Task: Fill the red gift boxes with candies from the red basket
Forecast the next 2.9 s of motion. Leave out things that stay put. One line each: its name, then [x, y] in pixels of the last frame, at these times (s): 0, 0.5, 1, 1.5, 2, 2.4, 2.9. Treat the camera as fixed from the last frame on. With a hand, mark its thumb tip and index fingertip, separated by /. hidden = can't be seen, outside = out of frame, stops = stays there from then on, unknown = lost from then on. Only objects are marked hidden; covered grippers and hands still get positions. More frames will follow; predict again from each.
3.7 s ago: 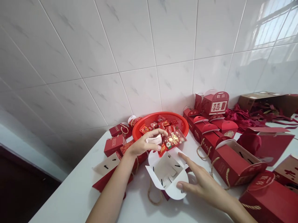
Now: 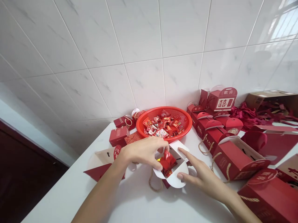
small red gift box with gold rope handles: [170, 167] [170, 166] [170, 175] [173, 176] [174, 176] [174, 176] [174, 180]
bright red candy packet: [167, 162] [167, 162] [170, 173] hidden hidden hidden hidden
left hand: [161, 168]/[164, 158] [161, 153]/[157, 152] [151, 175]/[157, 157] [164, 166]/[165, 155] [170, 173]/[164, 168] [172, 171]/[164, 168] [182, 184]/[188, 160]
right hand: [179, 173]/[177, 148] [179, 172]/[179, 145] [180, 179]/[175, 154] [180, 171]/[178, 151] [178, 166]/[185, 168] [193, 160]/[199, 167] [174, 179]/[178, 163]

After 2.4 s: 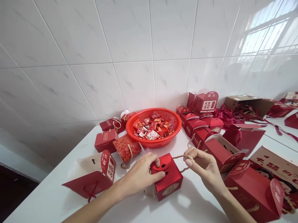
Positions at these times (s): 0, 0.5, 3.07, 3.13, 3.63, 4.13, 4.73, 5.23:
small red gift box with gold rope handles: [167, 177] [167, 179] outside outside outside outside [269, 174] [266, 174]
left hand: [164, 173]/[157, 170] [175, 183]/[180, 159] [242, 220]/outside [234, 220]/outside outside outside [172, 202]/[183, 203] [91, 162]/[94, 152]
right hand: [184, 159]/[189, 166] [167, 180]/[170, 163] outside outside outside outside [288, 163]/[287, 159] unknown

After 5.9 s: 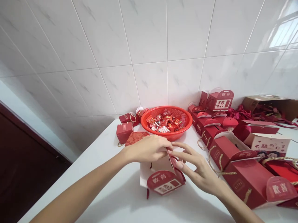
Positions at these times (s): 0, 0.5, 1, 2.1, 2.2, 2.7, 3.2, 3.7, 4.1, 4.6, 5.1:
red gift box with double-happiness label: [162, 173] [171, 162] [171, 164] [171, 159] stops
left hand: [167, 153]/[173, 156] [164, 159]/[162, 152] [175, 187]/[164, 150] unknown
right hand: [176, 164]/[168, 153] [186, 156]/[180, 153] [181, 171]/[181, 153] [190, 152]/[188, 148] [190, 152]/[188, 148] [191, 152]/[188, 149] [190, 151]/[188, 149] [191, 151]/[188, 149] [190, 152]/[188, 148] [191, 153]/[189, 145] [191, 153]/[190, 146]

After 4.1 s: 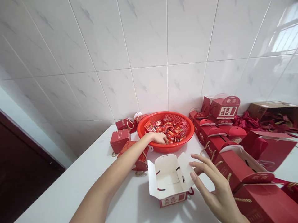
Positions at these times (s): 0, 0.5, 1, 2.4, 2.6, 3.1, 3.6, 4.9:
left hand: [163, 146]/[167, 149] [161, 138]/[164, 136] [154, 134]/[154, 133] [157, 143]/[160, 142] [158, 138]/[162, 137] [156, 129]/[161, 127] [160, 136]/[163, 134] [164, 125]/[163, 126]

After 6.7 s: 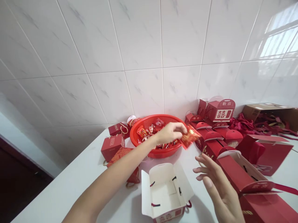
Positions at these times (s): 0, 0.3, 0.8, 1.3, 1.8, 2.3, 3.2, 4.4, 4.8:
red candy packet with gold print: [189, 136] [219, 167] [214, 168] [213, 170] [209, 169] [201, 168] [194, 164] stops
left hand: [178, 136]/[185, 134] [198, 154]/[211, 155] unknown
right hand: [205, 175]/[201, 158] [213, 169]/[203, 168] [207, 173]/[200, 176] [208, 171]/[198, 176] [203, 173]/[197, 181] [197, 171]/[190, 166] [190, 169]/[185, 156] [189, 170]/[184, 158] [189, 171]/[186, 165]

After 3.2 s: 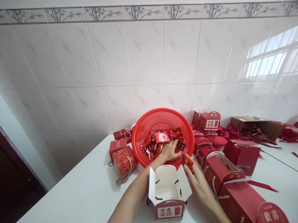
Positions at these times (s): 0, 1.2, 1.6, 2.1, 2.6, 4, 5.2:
red plastic basket of candies: [163, 139] [161, 136] [162, 136] [164, 141] [160, 139] [163, 132] [162, 138]
red candy packet with gold print: [188, 162] [188, 163] [188, 163] [190, 154] [179, 144] [186, 152] [188, 152]
left hand: [181, 152]/[178, 140] [174, 149]/[175, 146] [171, 147]/[173, 139] [159, 144]/[160, 138] [160, 153]/[159, 139] [168, 143]/[170, 139] [166, 138]/[172, 137]
right hand: [185, 165]/[182, 157] [183, 165]/[181, 158] [184, 165]/[182, 164] [186, 153]/[183, 155] [174, 146]/[174, 144] [182, 149]/[180, 149] [185, 150]/[183, 156]

